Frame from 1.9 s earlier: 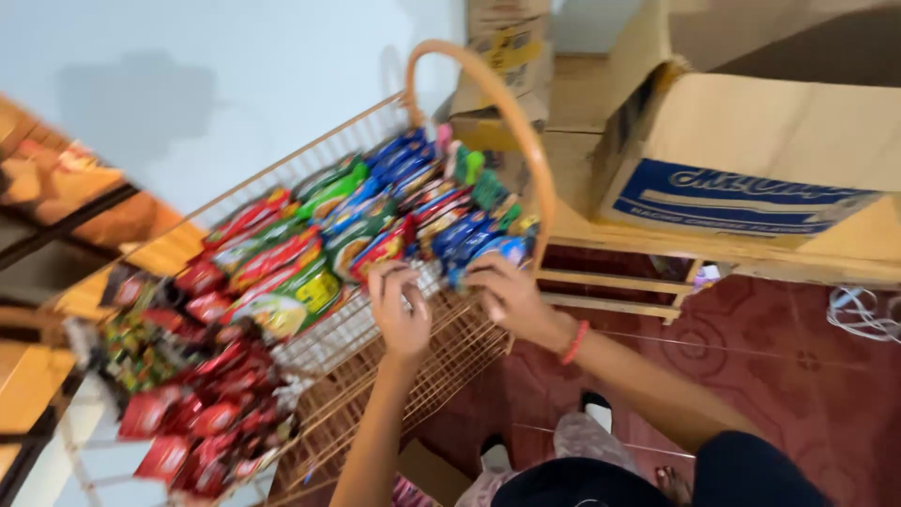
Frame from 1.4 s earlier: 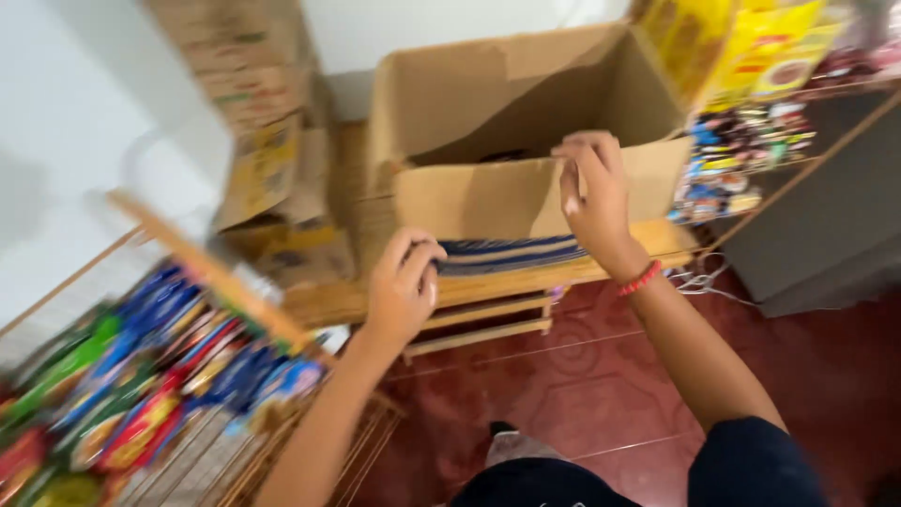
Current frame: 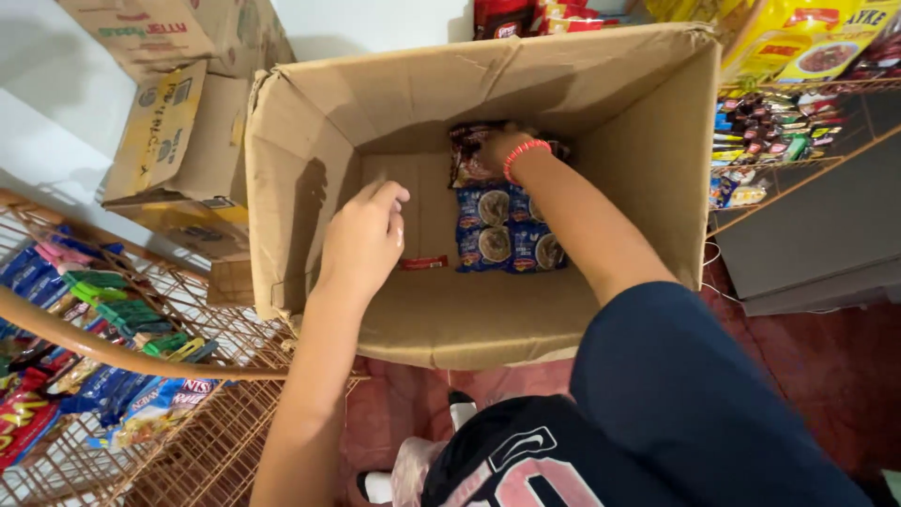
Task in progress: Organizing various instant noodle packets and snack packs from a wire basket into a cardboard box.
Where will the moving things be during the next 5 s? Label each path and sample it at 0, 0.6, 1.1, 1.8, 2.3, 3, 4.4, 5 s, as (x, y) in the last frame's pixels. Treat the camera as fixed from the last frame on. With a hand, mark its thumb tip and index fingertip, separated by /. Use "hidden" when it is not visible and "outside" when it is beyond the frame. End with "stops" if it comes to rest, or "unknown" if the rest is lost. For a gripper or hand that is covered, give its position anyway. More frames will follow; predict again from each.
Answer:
large open Mr. Chips cardboard box: (479, 197) (503, 217) (497, 211) (512, 219) (511, 257) hidden hidden hidden
black Nissin Ramen packet: (473, 152) (429, 210) (409, 213) (386, 146) (395, 85) outside outside outside
black Nissin Ramen packet: hidden (492, 178) (480, 173) (467, 177) (489, 127) outside outside outside
left hand: (393, 216)/(402, 200) (423, 224)/(387, 147) (401, 214)/(392, 133) (371, 175)/(387, 126) (378, 93)/(380, 53) outside outside outside
right hand: (488, 174)/(482, 159) (456, 189)/(448, 190) (488, 183)/(500, 165) (491, 156)/(484, 151) (539, 83)/(534, 74) outside outside outside

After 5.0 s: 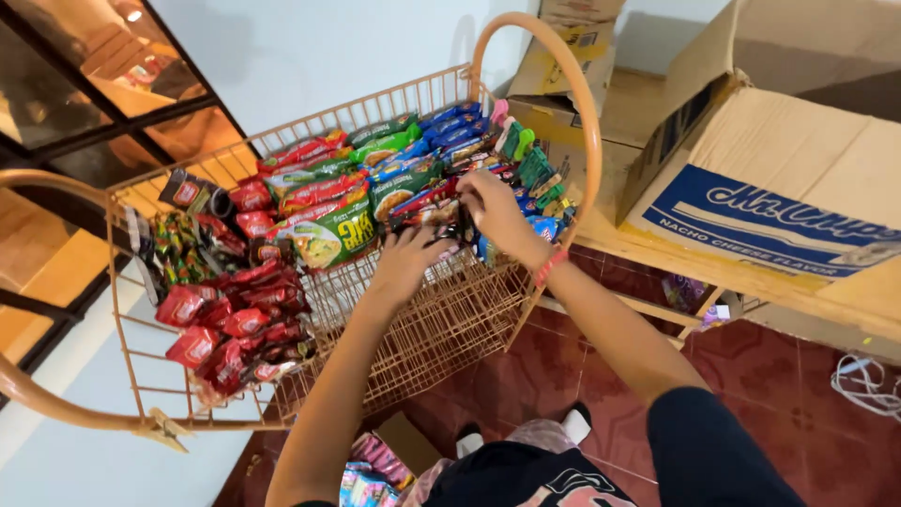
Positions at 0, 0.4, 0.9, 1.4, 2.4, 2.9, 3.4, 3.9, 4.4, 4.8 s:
large open Mr. Chips cardboard box: (781, 155) (781, 155) (781, 155) (781, 155) (781, 155) outside outside outside outside outside
black Nissin Ramen packet: (427, 214) (450, 200) (437, 204) (432, 205) (450, 241) stops
black Nissin Ramen packet: (436, 231) (456, 219) (442, 222) (436, 222) (450, 261) stops
black Nissin Ramen packet: (877, 193) (877, 193) (877, 193) (877, 193) (877, 193) (877, 193) (877, 193) (817, 201) (838, 190) (852, 194)
left hand: (424, 258)/(448, 241) (437, 244)/(456, 209) (438, 263)/(452, 225) (430, 259)/(442, 220) (678, 237)/(726, 215) outside (891, 149)/outside (866, 166)/(897, 151) (849, 170)/(871, 157) (846, 201)/(881, 104)
right hand: (464, 204)/(461, 194) (460, 267)/(456, 241) (447, 267)/(449, 231) (439, 264)/(440, 237) (867, 205)/(880, 175) outside outside (839, 199)/(842, 201) (846, 194)/(859, 194) outside/(879, 170)

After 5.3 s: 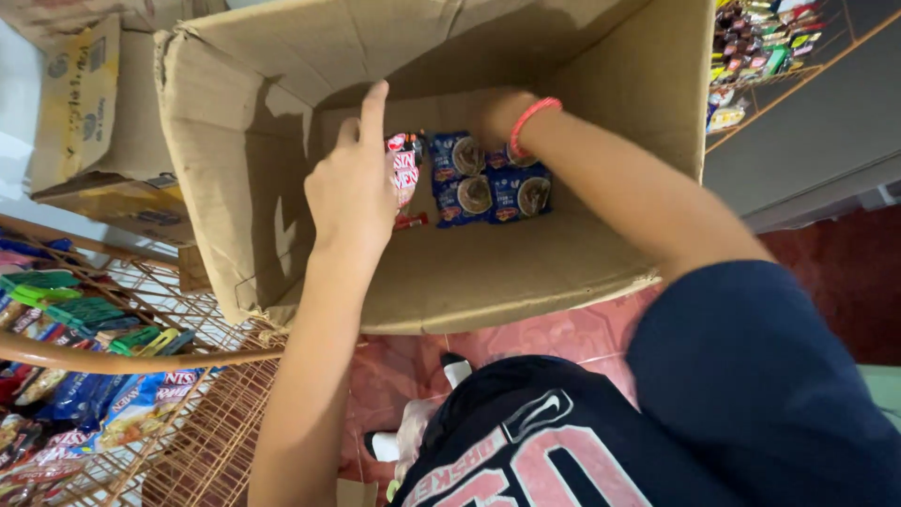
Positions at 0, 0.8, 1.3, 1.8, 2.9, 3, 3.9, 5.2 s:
large open Mr. Chips cardboard box: (439, 162) (429, 167) (433, 133) (446, 103) stops
black Nissin Ramen packet: (403, 169) (400, 159) (384, 107) (311, 40) (214, 439) (166, 496) (87, 474) (69, 487)
blue Lucky Me beef noodle packet: (458, 155) (464, 147) (490, 168) (522, 84) (286, 356) (243, 412) outside (123, 501)
left hand: (377, 164)/(376, 84) (388, 142)/(369, 75) (354, 78)/(323, 41) (225, 44)/(229, 35) (83, 475)/(93, 456) outside (54, 472)/(45, 463) outside
right hand: (487, 140)/(489, 133) (499, 161)/(492, 153) (509, 167)/(512, 131) (536, 84)/(539, 70) (330, 300)/(331, 273) (278, 354)/(290, 323) outside/(124, 464) outside

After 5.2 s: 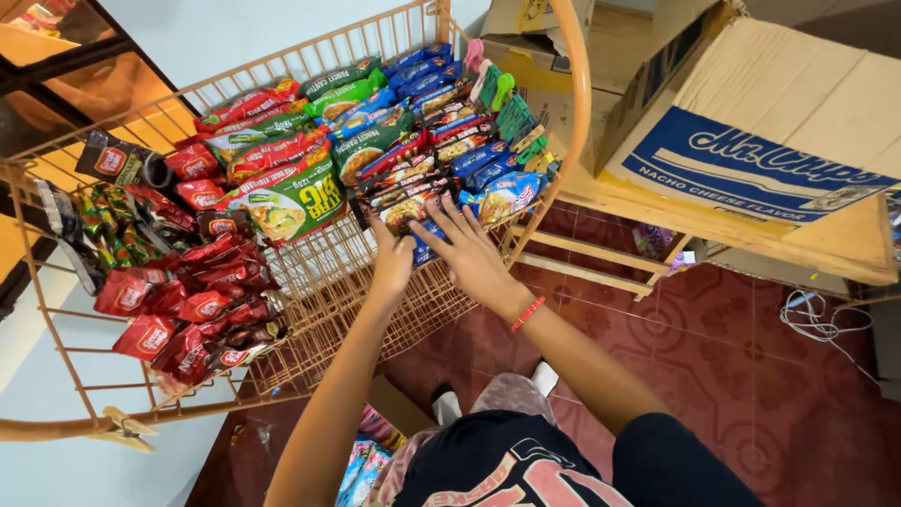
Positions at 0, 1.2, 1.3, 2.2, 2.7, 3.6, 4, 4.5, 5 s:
large open Mr. Chips cardboard box: (760, 113) (760, 113) (760, 113) (760, 113) (760, 113) (768, 153) (771, 159) (780, 162) (773, 159)
blue Lucky Me beef noodle packet: hidden hidden hidden hidden hidden (877, 149) (755, 164) (747, 164) (828, 99)
left hand: (411, 238)/(371, 203) (421, 262)/(364, 209) (416, 259)/(365, 206) (496, 225)/(473, 172) (801, 176)/(869, 113) (861, 117)/(898, 101) (852, 113)/(886, 94) (857, 106)/(887, 90) (824, 117)/(833, 44)
right hand: (457, 260)/(411, 222) (446, 237)/(392, 215) (445, 235)/(391, 213) (535, 239)/(514, 208) outside outside (777, 166)/(774, 155) (759, 187)/(760, 145) (834, 110)/(788, 89)

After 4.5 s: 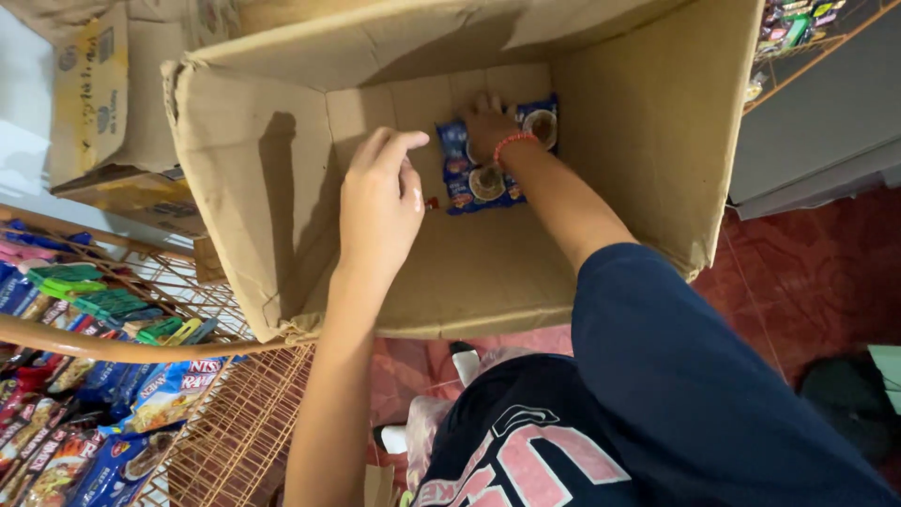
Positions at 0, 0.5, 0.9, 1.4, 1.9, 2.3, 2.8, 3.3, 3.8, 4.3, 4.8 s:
large open Mr. Chips cardboard box: (458, 162) (454, 161) (461, 163) (461, 163) (459, 137) (334, 205) stops
blue Lucky Me beef noodle packet: (462, 141) (408, 133) (391, 125) (389, 114) (383, 90) (259, 134) (183, 418) outside outside outside outside
blue Lucky Me beef noodle packet: (476, 186) (476, 186) (476, 186) (480, 189) (444, 177) (437, 104) (125, 403) outside outside outside outside
left hand: (407, 165)/(419, 139) (406, 168)/(349, 91) (387, 146)/(356, 81) (388, 140)/(348, 75) (372, 119)/(324, 47) (214, 196)/(139, 141) (192, 461)/(146, 393) outside outside outside outside
right hand: (484, 160)/(463, 114) (419, 144)/(383, 119) (473, 184)/(457, 149) (498, 195)/(491, 178) (456, 174)/(429, 131) (455, 116)/(459, 79) (244, 316)/(231, 234) outside outside outside outside

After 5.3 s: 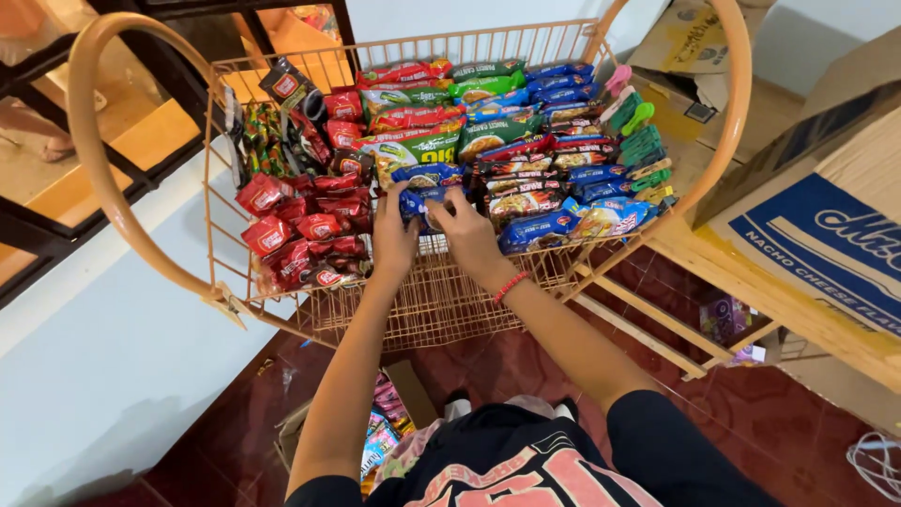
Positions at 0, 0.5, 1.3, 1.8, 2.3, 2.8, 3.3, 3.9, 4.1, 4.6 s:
large open Mr. Chips cardboard box: (831, 197) (831, 197) (831, 197) (831, 197) outside outside outside outside outside outside
left hand: (414, 221)/(404, 181) (410, 222)/(391, 186) (425, 215)/(432, 205) (653, 224)/(682, 217) outside outside outside outside outside outside
right hand: (439, 218)/(429, 200) (446, 220)/(436, 196) (474, 232)/(464, 218) (874, 229)/(877, 213) outside outside outside outside outside outside

